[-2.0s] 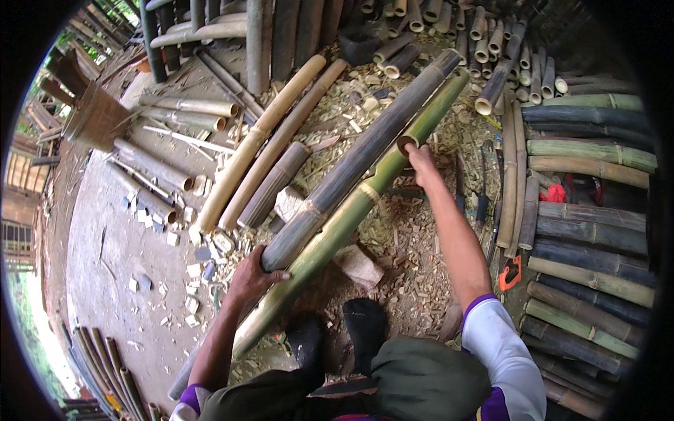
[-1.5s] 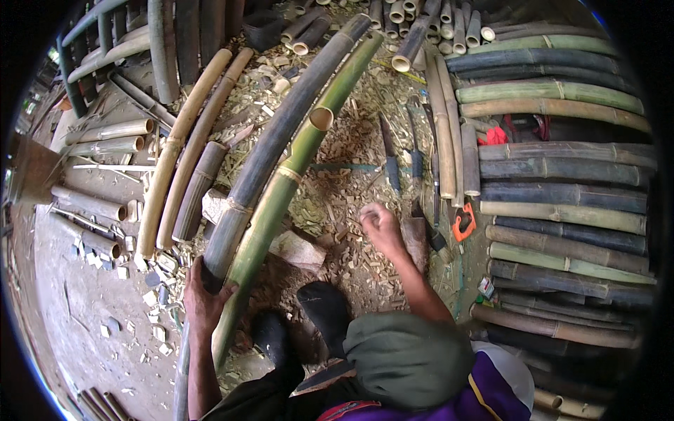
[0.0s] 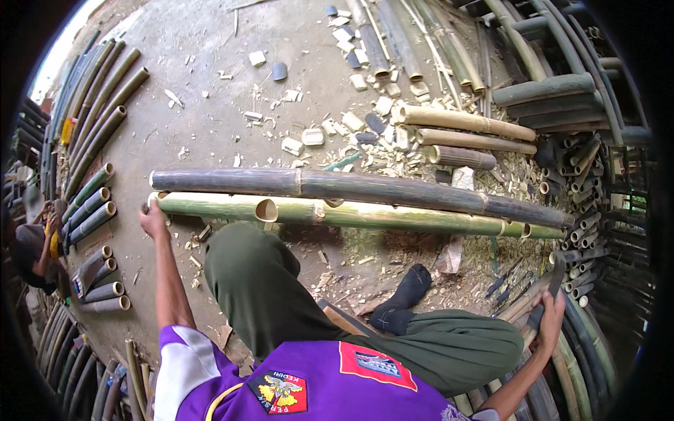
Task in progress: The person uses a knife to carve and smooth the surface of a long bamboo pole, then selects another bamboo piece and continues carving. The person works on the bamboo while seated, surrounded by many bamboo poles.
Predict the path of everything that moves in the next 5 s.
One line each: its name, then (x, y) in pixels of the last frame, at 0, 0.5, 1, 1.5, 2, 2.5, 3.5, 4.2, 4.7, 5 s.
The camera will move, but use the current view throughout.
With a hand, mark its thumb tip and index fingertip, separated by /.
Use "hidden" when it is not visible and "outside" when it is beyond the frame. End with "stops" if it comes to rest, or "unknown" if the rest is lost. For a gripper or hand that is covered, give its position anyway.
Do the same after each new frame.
long dark bamboo pole: (384, 191) (380, 205) (311, 165) (391, 180) (392, 179) (392, 182) (286, 159) (249, 152) stops
long green bamboo pole with holes: (384, 217) (385, 230) (338, 204) (408, 215) (407, 212) (405, 214) (287, 187) (250, 176) stops
curved knife with black-wrapped wooden handle: (546, 300) (465, 260) (351, 154) (319, 158) (315, 155) (310, 158) (326, 157) (273, 164) (207, 189) (209, 189)
left hand: (152, 198)/(148, 203) (152, 189)/(153, 189) (177, 167)/(175, 164) (187, 158)/(188, 155) (184, 157)/(185, 152) (182, 158)/(183, 154) (182, 164)/(185, 158) (171, 150)/(198, 148) (194, 147)/(199, 148) (193, 146)/(199, 148)
right hand: (544, 289)/(540, 290) (452, 256)/(462, 251) (328, 171)/(342, 152) (307, 174)/(326, 169) (303, 174)/(318, 159) (304, 169)/(311, 159) (308, 167)/(319, 152) (250, 152)/(255, 147) (206, 187)/(209, 185) (206, 185)/(212, 184)

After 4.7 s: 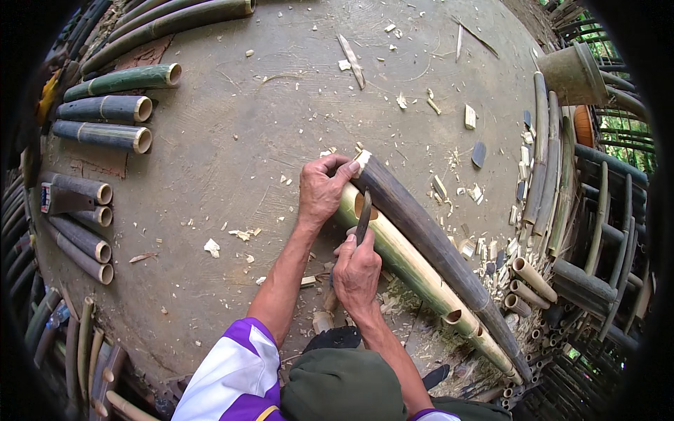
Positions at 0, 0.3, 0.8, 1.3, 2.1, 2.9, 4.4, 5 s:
long dark bamboo pole: (442, 250) (442, 254) (446, 258) (450, 259) (480, 293) (477, 296) (487, 313) (487, 314)
long green bamboo pole with holes: (430, 284) (429, 286) (434, 289) (438, 291) (467, 314) (461, 315) (473, 328) (472, 330)
curved knife with black-wrapped wooden handle: (354, 244) (354, 245) (371, 264) (368, 266) (421, 309) (424, 311) (456, 336) (464, 341)
left hand: (356, 164)/(354, 167) (356, 164)/(356, 167) (355, 162)/(353, 165) (351, 161)/(351, 163) (394, 282)/(450, 231) (384, 284)/(444, 235) (435, 317)/(484, 287) (433, 315)/(483, 287)
right hand: (350, 237)/(352, 235) (350, 234)/(354, 234) (370, 255)/(368, 255) (368, 252)/(367, 254) (417, 311)/(416, 304) (420, 311)/(418, 310) (463, 332)/(453, 333) (469, 336)/(459, 338)

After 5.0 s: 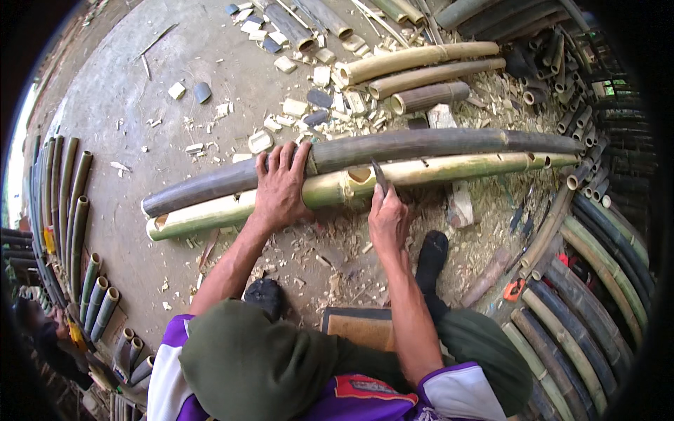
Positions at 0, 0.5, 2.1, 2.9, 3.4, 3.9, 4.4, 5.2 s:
long dark bamboo pole: (369, 148) (377, 145) (378, 143) (387, 143) (439, 137) (439, 142) (436, 139) (430, 140)
long green bamboo pole with holes: (374, 178) (382, 173) (384, 173) (391, 172) (444, 164) (444, 165) (441, 163) (435, 165)
curved knife with black-wrapped wooden handle: (384, 195) (439, 131) (436, 187) (455, 190) (493, 186) (492, 179) (500, 178) (498, 182)
left hand: (308, 211)/(306, 143) (311, 210)/(308, 139) (296, 211)/(297, 141) (289, 211)/(291, 143) (444, 184)/(449, 121) (456, 179)/(466, 125) (461, 178)/(465, 125) (462, 178)/(467, 124)
right hand: (378, 186)/(380, 196) (430, 108)/(428, 122) (430, 183)/(431, 182) (453, 186)/(452, 186) (491, 182)/(488, 184) (490, 176)/(489, 177) (499, 176)/(497, 181) (496, 178)/(492, 186)

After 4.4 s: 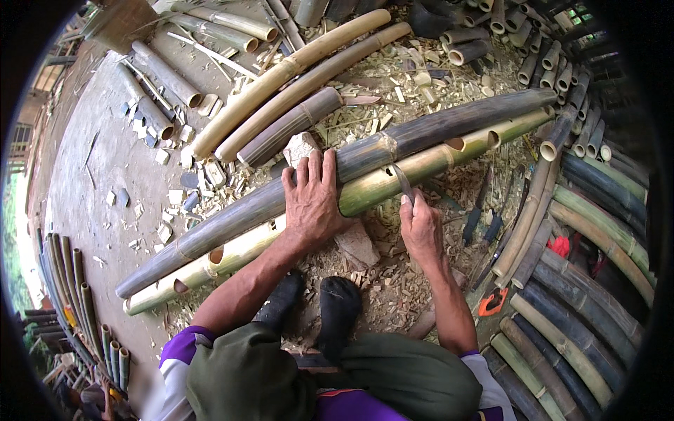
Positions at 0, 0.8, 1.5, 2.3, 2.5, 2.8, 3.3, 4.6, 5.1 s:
long dark bamboo pole: (295, 187) (286, 192) (298, 186) (283, 197) (286, 197) (286, 197) (281, 193) (357, 159) (361, 159)
long green bamboo pole with holes: (307, 213) (300, 218) (311, 212) (291, 225) (294, 222) (294, 224) (296, 221) (366, 190) (368, 189)
curved knife with black-wrapped wooden handle: (410, 199) (410, 203) (425, 219) (420, 212) (415, 212) (412, 208) (422, 196) (454, 170) (451, 170)
left hand: (351, 216)/(330, 151) (351, 216)/(330, 151) (347, 217)/(329, 153) (351, 218)/(332, 153) (346, 226)/(331, 158) (348, 230)/(331, 160) (346, 225)/(326, 151) (413, 178)/(409, 119) (412, 176)/(405, 121)
right hand: (404, 197)/(407, 203) (403, 201)/(405, 209) (418, 218)/(414, 220) (413, 216)/(419, 211) (408, 216)/(411, 207) (404, 214)/(403, 199) (418, 200)/(413, 186) (453, 174)/(450, 166) (448, 173)/(447, 168)

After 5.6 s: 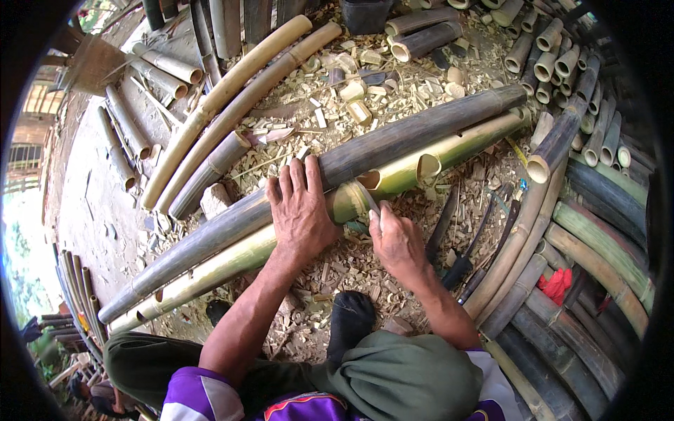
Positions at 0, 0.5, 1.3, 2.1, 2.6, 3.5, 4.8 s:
long dark bamboo pole: (263, 206) (262, 205) (261, 208) (301, 185) (300, 186) (296, 185) (328, 173)
long green bamboo pole with holes: (270, 240) (268, 240) (266, 242) (307, 220) (311, 216) (309, 215) (347, 200)
curved knife with black-wrapped wooden handle: (379, 216) (402, 205) (407, 218) (467, 194) (474, 178) (472, 167) (548, 120)
left hand: (332, 219)/(309, 159) (333, 222)/(310, 159) (338, 228)/(306, 155) (419, 186)/(407, 106) (417, 172)/(399, 118) (420, 176)/(397, 121) (409, 183)/(391, 124)
right hand: (373, 214)/(379, 207) (391, 200)/(395, 202) (399, 217)/(401, 219) (459, 192)/(457, 194) (470, 177)/(473, 177) (467, 162)/(470, 164) (544, 112)/(537, 118)

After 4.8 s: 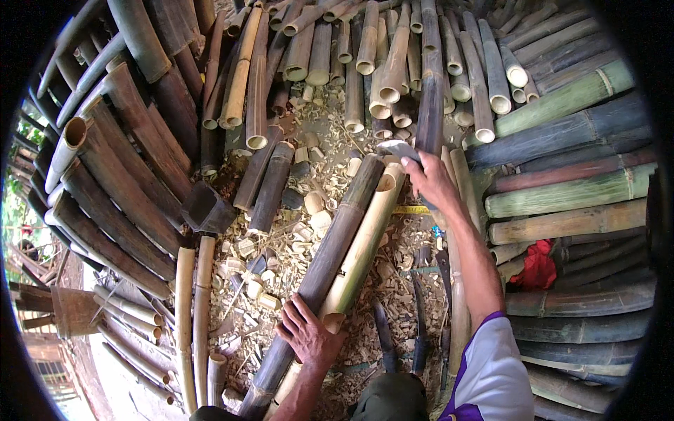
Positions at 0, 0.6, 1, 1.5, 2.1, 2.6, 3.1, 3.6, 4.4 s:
long dark bamboo pole: (276, 363) (276, 363) (277, 362) (276, 362) (276, 366) (273, 368) (269, 374) (264, 381) (253, 407)
long green bamboo pole with holes: (299, 370) (297, 372) (297, 372) (296, 373) (294, 377) (293, 377) (290, 382) (286, 386) (274, 415)
curved knife with black-wrapped wooden handle: (414, 160) (406, 183) (403, 183) (413, 202) (398, 206) (412, 192) (407, 267) (409, 352) (386, 403)
left hand: (337, 321)/(291, 297) (335, 328)/(290, 300) (332, 328)/(290, 300) (333, 329)/(290, 302) (335, 329)/(289, 303) (335, 328)/(290, 301) (335, 322)/(290, 297) (340, 308)/(297, 287) (240, 402)/(218, 375)
right hand: (403, 161)/(405, 166) (401, 183)/(407, 186) (398, 183)/(402, 184) (408, 202)/(412, 197) (393, 207)/(399, 204) (409, 192)/(415, 191) (403, 261)/(402, 262) (408, 349)/(405, 344) (380, 401)/(378, 386)

